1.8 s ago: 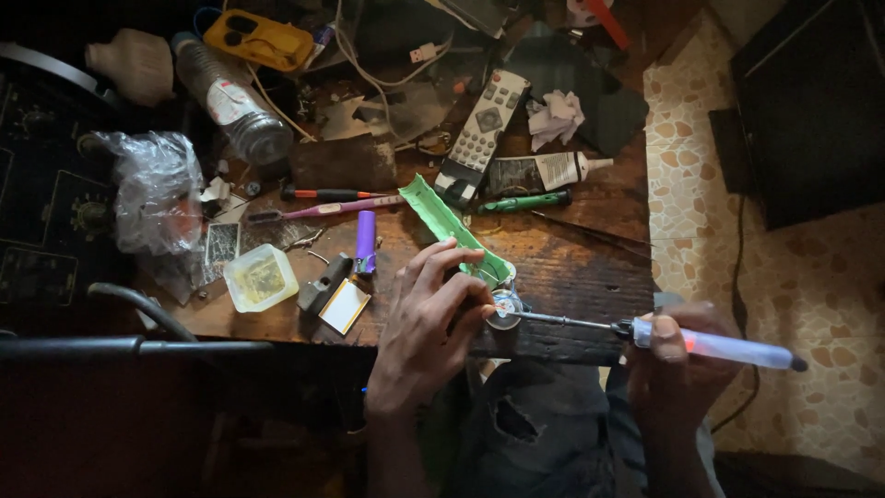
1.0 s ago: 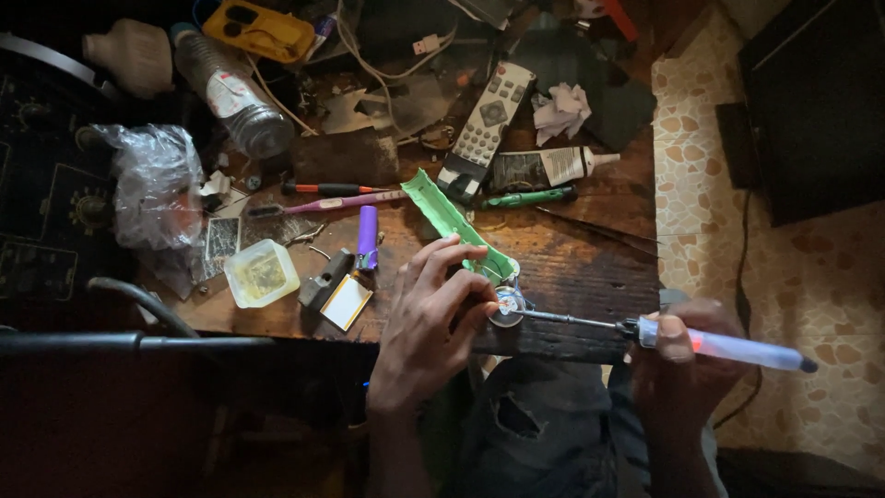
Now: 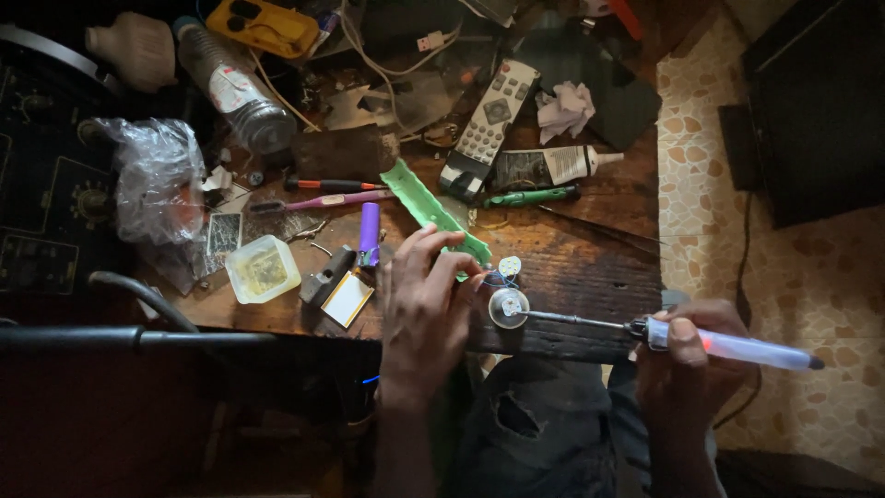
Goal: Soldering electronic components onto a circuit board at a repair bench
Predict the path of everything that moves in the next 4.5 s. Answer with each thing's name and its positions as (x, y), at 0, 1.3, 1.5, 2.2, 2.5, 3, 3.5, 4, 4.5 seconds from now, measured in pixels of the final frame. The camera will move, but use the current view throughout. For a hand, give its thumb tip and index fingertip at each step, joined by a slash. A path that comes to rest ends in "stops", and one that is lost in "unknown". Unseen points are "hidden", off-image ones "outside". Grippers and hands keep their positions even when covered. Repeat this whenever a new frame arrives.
left hand: (482, 276)/(474, 271) (519, 325)/(509, 299) stops
right hand: (676, 320)/(661, 325) (671, 325)/(657, 325) (666, 324)/(658, 326) (662, 344)/(655, 331) (658, 344)/(653, 329) (662, 348)/(650, 332) stops

